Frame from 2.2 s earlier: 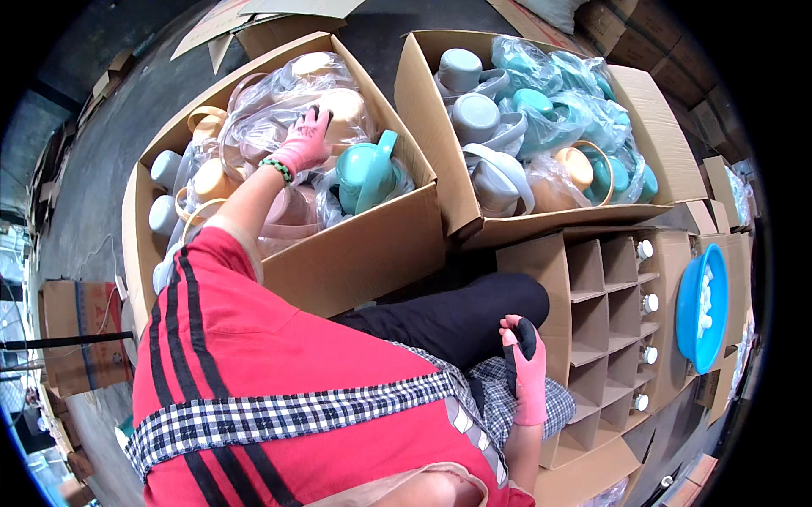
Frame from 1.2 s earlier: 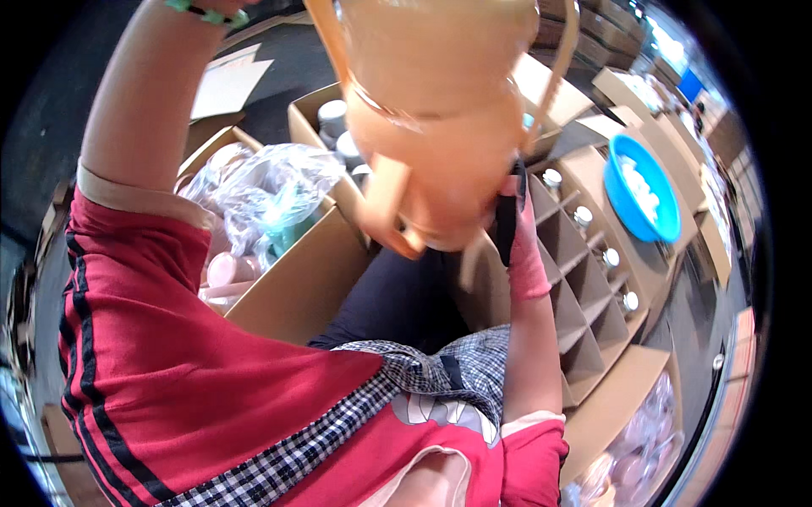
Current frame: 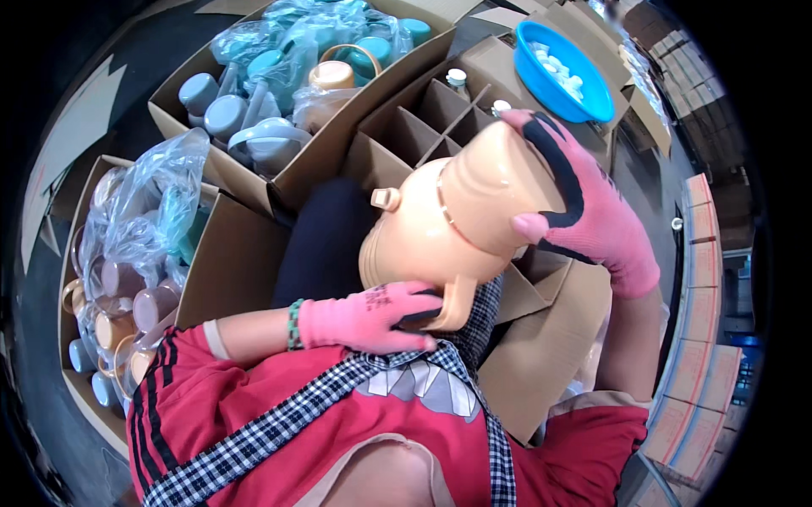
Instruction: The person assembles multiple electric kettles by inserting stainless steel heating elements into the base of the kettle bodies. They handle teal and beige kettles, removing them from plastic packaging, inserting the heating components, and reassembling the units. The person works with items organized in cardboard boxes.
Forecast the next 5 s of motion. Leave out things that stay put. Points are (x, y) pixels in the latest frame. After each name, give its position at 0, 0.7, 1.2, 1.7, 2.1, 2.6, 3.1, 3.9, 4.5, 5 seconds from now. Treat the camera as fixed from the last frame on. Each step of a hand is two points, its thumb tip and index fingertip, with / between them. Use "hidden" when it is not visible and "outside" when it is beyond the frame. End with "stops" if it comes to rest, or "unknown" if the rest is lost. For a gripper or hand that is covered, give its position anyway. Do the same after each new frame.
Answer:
beige kettle body: (434, 226) (471, 243) (474, 246) (467, 236) (479, 224) (451, 128) (486, 205) (437, 252) (422, 240) (428, 247)
round beige kettle base cap: hidden (377, 234) (383, 234) (372, 238) (382, 241) outside (556, 144) (496, 183) (470, 175) (472, 179)
left hand: (425, 350)/(436, 316) (485, 350)/(478, 330) (481, 343)/(476, 325) (477, 337)/(471, 320) (381, 300)/(383, 281) (370, 129)/(394, 121) (398, 271)/(374, 233) (478, 173)/(459, 135) (450, 111)/(467, 139) (456, 113)/(467, 147)
right hand: (520, 228)/(516, 121) (585, 258)/(600, 202) (575, 246)/(596, 205) (575, 274)/(585, 227) (527, 233)/(522, 208) (478, 264)/(489, 231) (426, 318)/(440, 302) (546, 184)/(523, 176) (511, 192)/(522, 181) (530, 177)/(515, 172)

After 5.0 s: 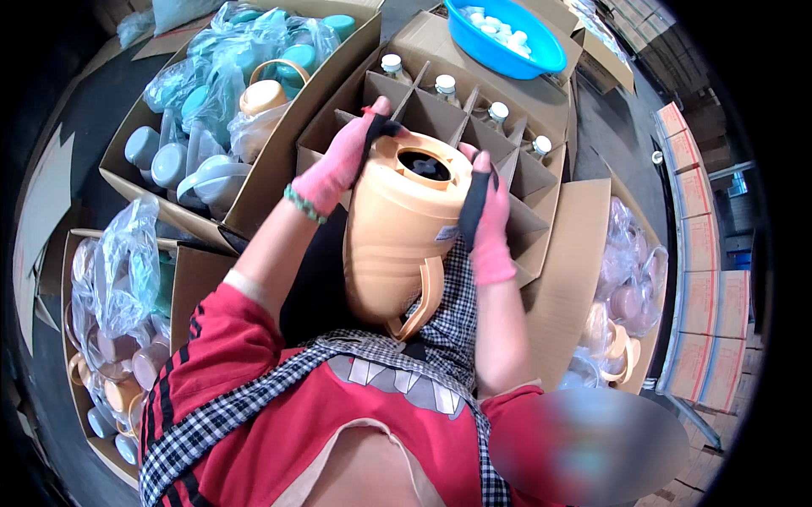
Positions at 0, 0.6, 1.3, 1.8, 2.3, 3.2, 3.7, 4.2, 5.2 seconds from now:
beige kettle body: (396, 247) (412, 279) (396, 254) (388, 249) (389, 234) (389, 234) (389, 234) (389, 234) (398, 237)
round beige kettle base cap: (419, 171) (454, 196) (426, 179) (412, 171) (452, 80) (384, 96) (387, 98) (289, 121) (295, 159)
shiny silver inner liner: (538, 150) (538, 150) (538, 150) (538, 150) (535, 151) (533, 152) (537, 165) (593, 134) (407, 138)
left hand: (385, 107)/(407, 138) (437, 196)/(412, 159) (394, 182)/(388, 139) (381, 138)/(385, 122) (409, 117)/(411, 62) (353, 102)/(359, 102) (351, 108)/(359, 105) (322, 109)/(347, 100) (310, 120)/(359, 117)
right hand: (479, 155)/(464, 151) (480, 157)/(458, 152) (508, 172)/(470, 160) (457, 165)/(462, 152) (541, 87)/(524, 57) (533, 144)/(549, 141) (532, 160)/(549, 156) (666, 177)/(661, 180) (430, 172)/(454, 120)

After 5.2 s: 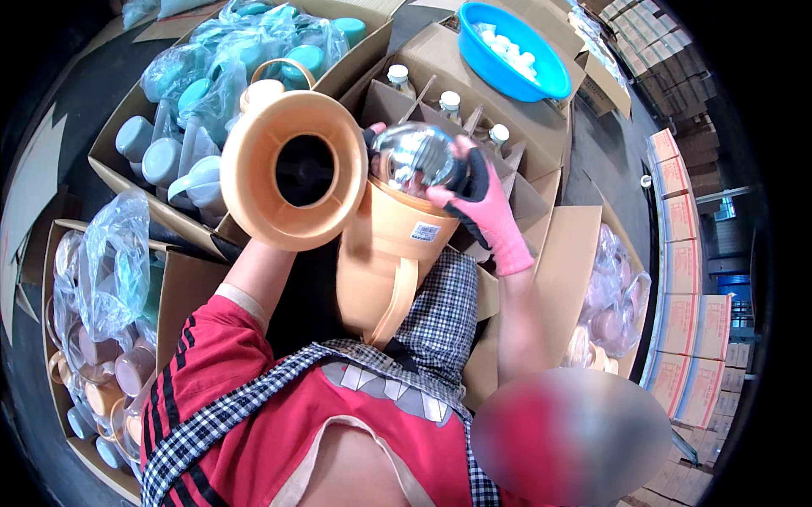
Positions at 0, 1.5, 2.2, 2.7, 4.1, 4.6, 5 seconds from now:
beige kettle body: (391, 253) (385, 268) (383, 268) (386, 272) (386, 279) (394, 279) (392, 272)
round beige kettle base cap: (296, 170) (438, 173) (421, 192) (425, 194) (427, 193) (436, 207) (433, 201)
shiny silver inner liner: (416, 160) (406, 216) hidden hidden hidden hidden hidden
left hand: (315, 130)/(366, 130) (404, 180)/(414, 112) (384, 156)/(393, 154) (412, 192)/(401, 162) (418, 200)/(397, 170) (434, 187)/(410, 177) (415, 173)/(402, 160)
right hand: (434, 195)/(462, 142) (514, 148)/(467, 148) (489, 180)/(458, 179) (470, 185)/(455, 177) (461, 175)/(436, 174) (474, 188)/(449, 184) (498, 182)/(458, 182)

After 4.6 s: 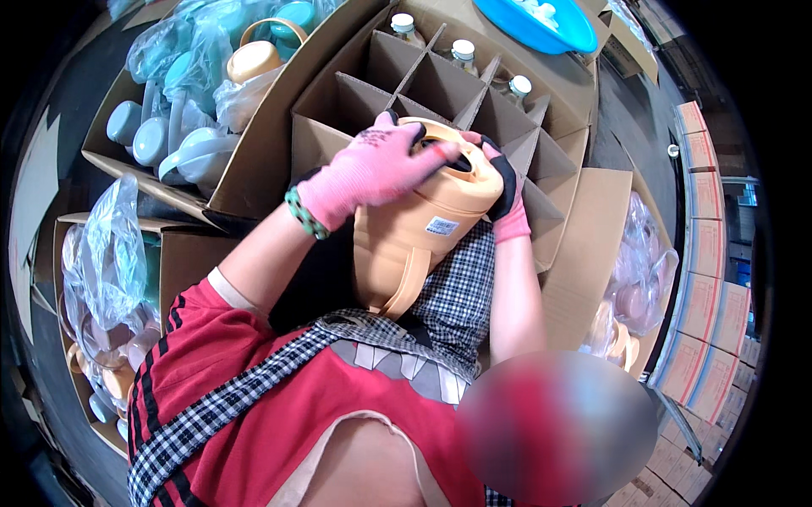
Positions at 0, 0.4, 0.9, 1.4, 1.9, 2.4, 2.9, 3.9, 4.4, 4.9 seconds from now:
beige kettle body: (407, 241) (404, 237) (387, 227) (403, 231) (393, 232) (396, 237) (392, 253) (386, 244) (388, 251) (388, 251)
round beige kettle base cap: (448, 165) (444, 159) (410, 155) (435, 163) (418, 169) (424, 184) (448, 202) (434, 185) (392, 218) (414, 198)
clear plastic bag: (112, 241) (112, 241) (112, 241) (112, 241) (112, 241) (112, 241) (112, 241) (112, 241) (105, 209) (337, 114)
left hand: (444, 143)/(417, 132) (421, 128)/(407, 113) (369, 95)/(384, 110) (396, 128)/(387, 113) (395, 128)/(400, 117) (395, 130)/(414, 133) (419, 143)/(434, 160) (273, 180)/(252, 162) (192, 240)/(180, 241) (322, 63)/(329, 54)
right hand: (491, 143)/(462, 139) (519, 137)/(473, 137) (477, 168)/(461, 161) (513, 139)/(481, 142) (479, 150)/(454, 150) (464, 171)/(458, 152) (448, 190)/(467, 198) (435, 161)/(456, 185) (353, 251)/(318, 239) (500, 197)/(497, 189)

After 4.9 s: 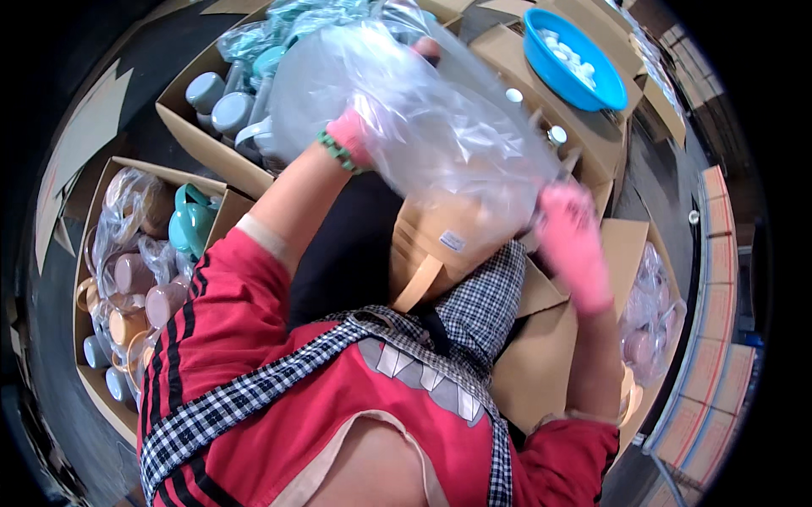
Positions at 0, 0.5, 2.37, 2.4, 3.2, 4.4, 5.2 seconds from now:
beige kettle body: (440, 241) (434, 239) (497, 147) (497, 138) (463, 256) (473, 249) outside
clear plastic bag: (419, 127) (418, 177) (558, 196) (556, 189) (437, 239) (460, 261) outside
teal kettle: hidden hidden (259, 76) (259, 76) (259, 76) (263, 66) (157, 116)
clear plastic bag: hidden hidden (266, 75) (266, 75) (266, 75) (250, 58) (158, 112)
left hand: (415, 84)/(419, 80) (367, 228)/(374, 204) (404, 312)/(409, 295) (415, 307)/(421, 292) (486, 330)/(530, 297) (261, 62)/(267, 67) (122, 189)/(123, 181)
right hand: (536, 214)/(535, 208) (487, 285)/(489, 265) (588, 138)/(587, 115) (593, 129)/(590, 109) (498, 319)/(498, 294) (540, 288)/(536, 275) (412, 28)/(395, 30)

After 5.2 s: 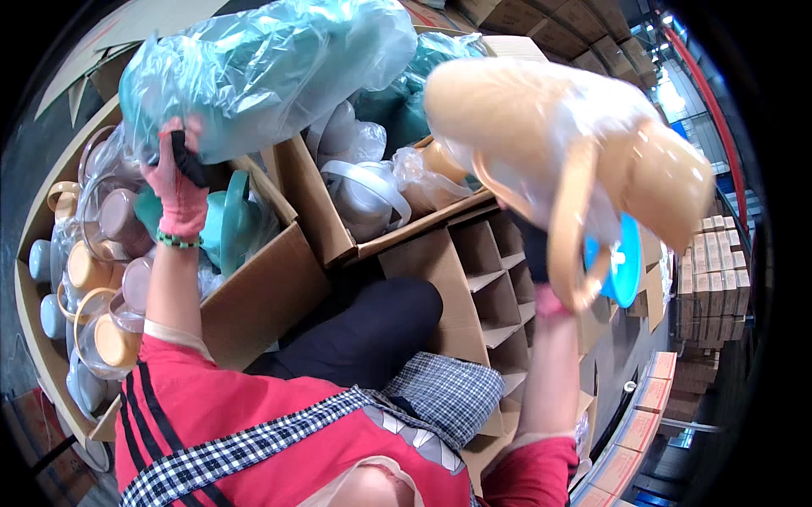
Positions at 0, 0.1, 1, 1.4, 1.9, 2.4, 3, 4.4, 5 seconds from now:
beige kettle body: (565, 139) (521, 106) hidden hidden (410, 117) stops
clear plastic bag: (552, 133) (513, 105) hidden hidden (395, 139) stops
teal kettle: (266, 76) (256, 85) (309, 96) (327, 106) (556, 454) (480, 419) (565, 368) (490, 470) (582, 390)
clear plastic bag: (273, 74) (262, 81) (318, 110) (325, 92) (597, 424) (505, 418) (499, 438) (468, 429) (442, 403)
left hand: (167, 131)/(173, 121) (163, 144)/(165, 135) (225, 192)/(220, 172) (465, 206)/(462, 150) (691, 432)/(680, 404) (422, 501)/(438, 495) (380, 424)/(396, 399) (458, 378)/(448, 358) (392, 429)/(398, 411)
right hand: (563, 209)/(541, 186) (521, 159)/(499, 143) (378, 162)/(392, 156) (464, 229)/(517, 196) (599, 383)/(614, 357) (443, 387)/(459, 366) (520, 383)/(521, 373) (510, 419)/(502, 427) (519, 425)/(531, 408)

